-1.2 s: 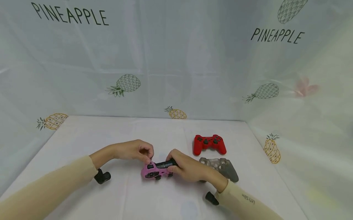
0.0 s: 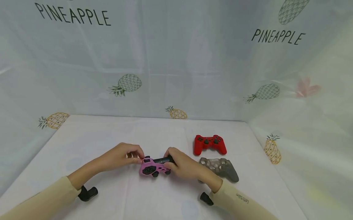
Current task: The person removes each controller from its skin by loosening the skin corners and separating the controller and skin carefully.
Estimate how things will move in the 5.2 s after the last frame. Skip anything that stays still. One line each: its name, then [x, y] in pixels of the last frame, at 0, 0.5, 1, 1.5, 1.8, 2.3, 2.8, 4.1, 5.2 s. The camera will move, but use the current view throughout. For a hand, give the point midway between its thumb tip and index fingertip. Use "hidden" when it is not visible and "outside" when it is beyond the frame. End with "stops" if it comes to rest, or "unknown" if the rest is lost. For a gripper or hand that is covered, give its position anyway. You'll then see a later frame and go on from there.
left hand: [142, 163] [149, 160] [151, 162] [150, 160] [151, 160] [151, 161] [148, 159] [140, 162] [139, 162]

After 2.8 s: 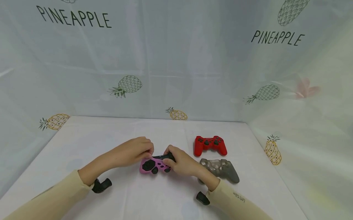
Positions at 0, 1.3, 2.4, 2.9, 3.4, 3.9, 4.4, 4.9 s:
left hand: [149, 160] [141, 163] [140, 163] [139, 161] [141, 160] [141, 159] [141, 159] [138, 163]

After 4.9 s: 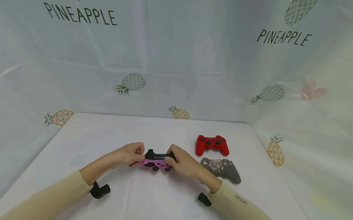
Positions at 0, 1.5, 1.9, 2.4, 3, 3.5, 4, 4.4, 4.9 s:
black game controller: [160, 158] [163, 153] stops
pink silicone controller skin: [157, 163] [162, 159] [162, 159] [162, 158] [162, 157] [162, 157] stops
left hand: [141, 161] [148, 150] [149, 152] [153, 155] stops
right hand: [166, 160] [173, 152] [178, 156] [173, 158] [170, 158] [170, 157] [170, 160] [172, 165] [172, 167]

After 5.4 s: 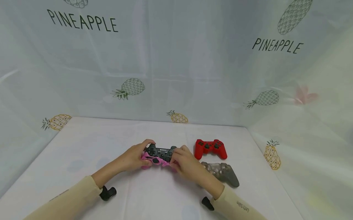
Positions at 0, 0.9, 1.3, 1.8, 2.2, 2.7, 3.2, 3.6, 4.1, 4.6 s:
pink silicone controller skin: [161, 162] [159, 160] [153, 159] [153, 159] [151, 160] [152, 163] [152, 163] [153, 162] [159, 162] [161, 163]
right hand: [171, 167] [163, 162] [158, 160] [158, 160] [158, 163] [157, 170] [157, 170] [158, 166] [166, 158] [176, 162]

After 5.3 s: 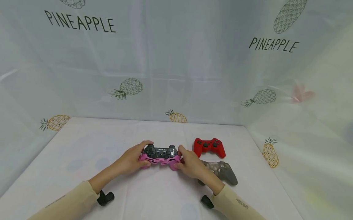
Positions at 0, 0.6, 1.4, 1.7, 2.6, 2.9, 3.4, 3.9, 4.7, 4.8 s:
pink silicone controller skin: [160, 161] [160, 157] [158, 153] [157, 154] [155, 156] stops
left hand: [151, 154] [149, 151] [145, 157] [143, 160] [143, 161] [143, 162] [141, 164] stops
right hand: [177, 164] [178, 159] [173, 158] [173, 161] [170, 161] stops

